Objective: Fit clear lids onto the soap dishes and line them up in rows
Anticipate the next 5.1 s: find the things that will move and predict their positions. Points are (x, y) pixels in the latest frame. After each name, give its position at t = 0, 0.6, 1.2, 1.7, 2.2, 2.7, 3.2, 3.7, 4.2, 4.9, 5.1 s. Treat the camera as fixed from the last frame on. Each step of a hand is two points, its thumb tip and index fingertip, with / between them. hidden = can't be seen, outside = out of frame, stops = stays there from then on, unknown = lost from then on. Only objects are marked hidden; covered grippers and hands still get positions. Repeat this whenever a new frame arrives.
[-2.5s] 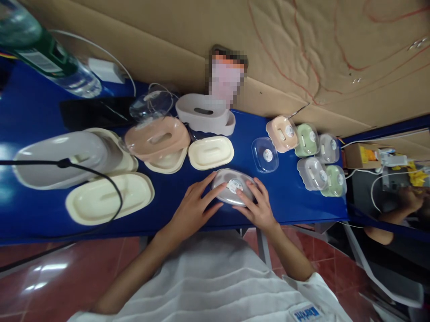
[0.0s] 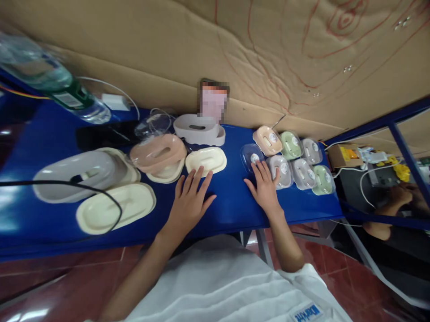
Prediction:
cream soap dish base: (206, 161) (206, 195) (198, 210) hidden hidden hidden hidden hidden hidden hidden hidden
gray slotted soap dish: (196, 127) (196, 127) (205, 195) (195, 203) (198, 205) (199, 200) (197, 193) (208, 188) (204, 187) (217, 193) (220, 195)
clear lid with sticker: (253, 158) (248, 166) (243, 176) (243, 176) (243, 176) (243, 176) (243, 176) (233, 178) (205, 185) (218, 191) (221, 193)
cream soap dish base: (116, 207) (116, 207) (116, 207) (116, 207) (116, 207) (116, 207) (123, 207) (139, 208) stops
left hand: (212, 194)/(213, 174) (197, 214)/(204, 208) (188, 218)/(184, 203) (184, 221)/(186, 209) (188, 222)/(189, 214) (193, 222)/(198, 208) (152, 220)/(158, 202) (194, 208)/(203, 194) (198, 205)/(195, 188) (204, 209)/(201, 196) (207, 210)/(206, 197)
right hand: (246, 179)/(251, 164) (229, 174)/(220, 160) (223, 213)/(215, 207) (217, 216)/(204, 214) (212, 216)/(206, 214) (212, 214)/(203, 211) (221, 207)/(209, 198) (242, 196)/(238, 180) (219, 202)/(208, 189) (233, 210)/(218, 200) (232, 213)/(221, 203)

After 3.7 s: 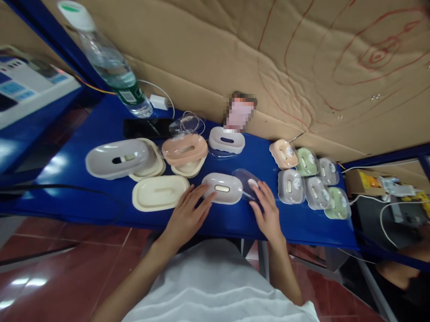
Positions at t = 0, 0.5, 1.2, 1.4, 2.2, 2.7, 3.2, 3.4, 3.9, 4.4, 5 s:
gray slotted soap dish: (222, 188) (220, 186) (230, 194) (233, 197) (263, 151) (267, 151) stops
clear lid with sticker: (247, 183) (221, 185) (231, 193) (234, 195) (264, 150) (267, 150) stops
cream soap dish base: (161, 192) (161, 192) (161, 192) (161, 192) (161, 192) (165, 195) (196, 196) (226, 202) hidden hidden hidden
gray slotted soap dish: (226, 140) (226, 140) (226, 140) (226, 140) (226, 140) (228, 144) (249, 192) (255, 193) (222, 201) (215, 196) (210, 198)
clear lid with sticker: (224, 152) (224, 152) (224, 152) (224, 152) (224, 152) (224, 152) (224, 152) (224, 152) (224, 152) (225, 161) (209, 195)
left hand: (206, 205)/(217, 193) (211, 202)/(212, 186) (216, 207)/(216, 195) (218, 210)/(220, 196) (204, 216)/(214, 211) (195, 211)/(202, 206) (209, 216)/(221, 214) (234, 233)/(248, 232) (209, 220)/(219, 206) (204, 212)/(203, 190) (202, 211)/(193, 179)
right hand: (253, 202)/(252, 185) (231, 204)/(223, 189) (242, 215)/(230, 201) (241, 217)/(232, 205) (263, 164)/(267, 150) (231, 162)/(230, 151) (253, 210)/(252, 202) (257, 213)/(258, 205) (232, 221)/(225, 213) (226, 173)/(229, 160) (219, 214)/(212, 198)

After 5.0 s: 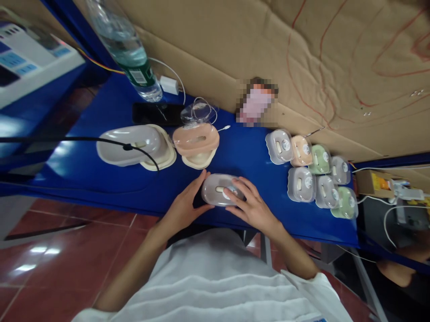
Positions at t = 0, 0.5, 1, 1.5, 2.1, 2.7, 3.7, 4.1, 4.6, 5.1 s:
gray slotted soap dish: (222, 191) (225, 197) (232, 205) (232, 204) (243, 199) (250, 190) (280, 179) stops
clear lid with sticker: (223, 189) (228, 199) (236, 208) (237, 203) (246, 198) (253, 189) (280, 179) stops
peach slotted soap dish: (196, 139) (196, 139) (196, 139) (196, 139) (196, 139) (196, 139) (200, 140) (217, 149) (224, 185) (218, 183)
cream soap dish base: (198, 158) (198, 158) (198, 158) (198, 158) (198, 158) (198, 158) (204, 162) (212, 168) hidden hidden
clear lid with sticker: hidden hidden hidden hidden hidden hidden hidden (190, 138) (190, 138) (200, 151)
left hand: (213, 203)/(205, 171) (217, 213)/(213, 180) (218, 219)/(220, 190) (216, 214)/(222, 191) (229, 206)/(238, 183) (235, 197)/(241, 174) (192, 161)/(199, 143) (219, 182)/(205, 159) (220, 208)/(224, 185) (202, 165)/(195, 146)
right hand: (229, 206)/(223, 191) (232, 214)/(226, 197) (233, 220)/(229, 204) (230, 225)/(226, 208) (244, 214)/(239, 202) (251, 207)/(252, 192) (215, 181)/(203, 165) (218, 171)/(213, 162) (233, 203)/(219, 200) (231, 202)/(228, 187)

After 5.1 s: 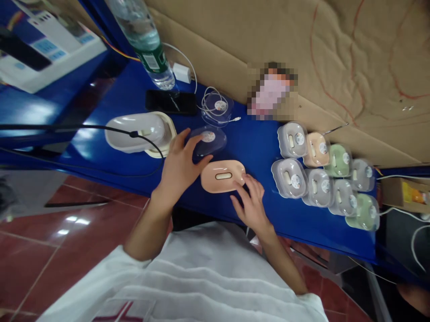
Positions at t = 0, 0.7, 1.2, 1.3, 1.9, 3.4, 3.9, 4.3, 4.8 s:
peach slotted soap dish: (223, 176) (227, 178) (227, 175) (226, 179) (267, 148) (273, 135) stops
clear lid with sticker: (207, 141) (228, 175) (230, 174) (228, 177) (270, 147) (275, 133) stops
gray slotted soap dish: (135, 132) (135, 132) (135, 132) (135, 132) (135, 132) (136, 132) (180, 149) (221, 176) (237, 179)
cream soap dish base: (165, 137) (165, 137) (165, 137) (165, 137) (165, 137) (166, 135) (184, 127) (185, 141) (187, 141)
left hand: (208, 156)/(202, 137) (220, 194)/(225, 172) (217, 192)/(224, 173) (215, 193)/(225, 174) (264, 164)/(268, 147) (179, 149)/(154, 122) (185, 166)/(185, 152) (222, 193)/(228, 183) (202, 163)/(198, 144)
right hand: (234, 197)/(232, 181) (241, 194)/(241, 180) (241, 192)/(243, 176) (252, 196)/(253, 180) (278, 199)/(284, 186) (275, 207)/(271, 201) (225, 203)/(219, 190) (264, 190)/(258, 181) (240, 196)/(245, 180)

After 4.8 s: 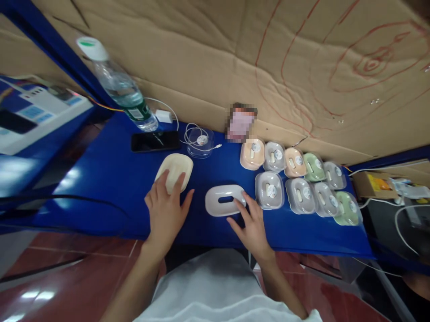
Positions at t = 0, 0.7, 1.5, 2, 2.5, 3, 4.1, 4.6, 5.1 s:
gray slotted soap dish: (226, 200) (221, 198) (221, 193) (211, 195) (208, 198) (208, 198) (214, 194) (211, 195) (211, 199)
cream soap dish base: (174, 174) (203, 185) (195, 191) hidden hidden hidden hidden hidden hidden
clear lid with sticker: (200, 142) (200, 142) (200, 142) (200, 142) (201, 143) (206, 180) (214, 192) (212, 193) (213, 196)
left hand: (191, 191)/(185, 175) (195, 210)/(204, 197) (191, 210)/(187, 187) (207, 211)/(198, 183) (207, 167)/(200, 150) (198, 202)/(198, 182) (210, 211)/(215, 191) (208, 213)/(206, 184) (214, 216)/(203, 192)
right hand: (231, 217)/(234, 201) (234, 211)/(241, 191) (232, 209)/(227, 203) (220, 209)/(210, 197) (216, 218)/(214, 198) (220, 219)/(227, 195) (229, 207)/(230, 192) (227, 209)/(225, 193) (227, 210)/(226, 192)

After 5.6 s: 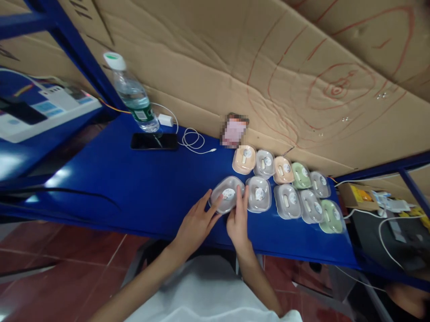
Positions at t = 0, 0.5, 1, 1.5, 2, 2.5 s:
gray slotted soap dish: (226, 195) (225, 193) (226, 193) (239, 189) (244, 189) (247, 191)
clear lid with sticker: (227, 194) (226, 193) (226, 192) (239, 189) (243, 188) (245, 190)
left hand: (218, 215)/(222, 197) (215, 211)/(219, 194) (215, 211)/(219, 196) (229, 205)/(235, 191) (233, 191)/(234, 174) (250, 183)/(243, 165)
right hand: (236, 209)/(239, 187) (234, 210)/(237, 186) (234, 208)/(236, 186) (262, 217)/(266, 204) (266, 212)/(272, 199) (281, 213)/(289, 203)

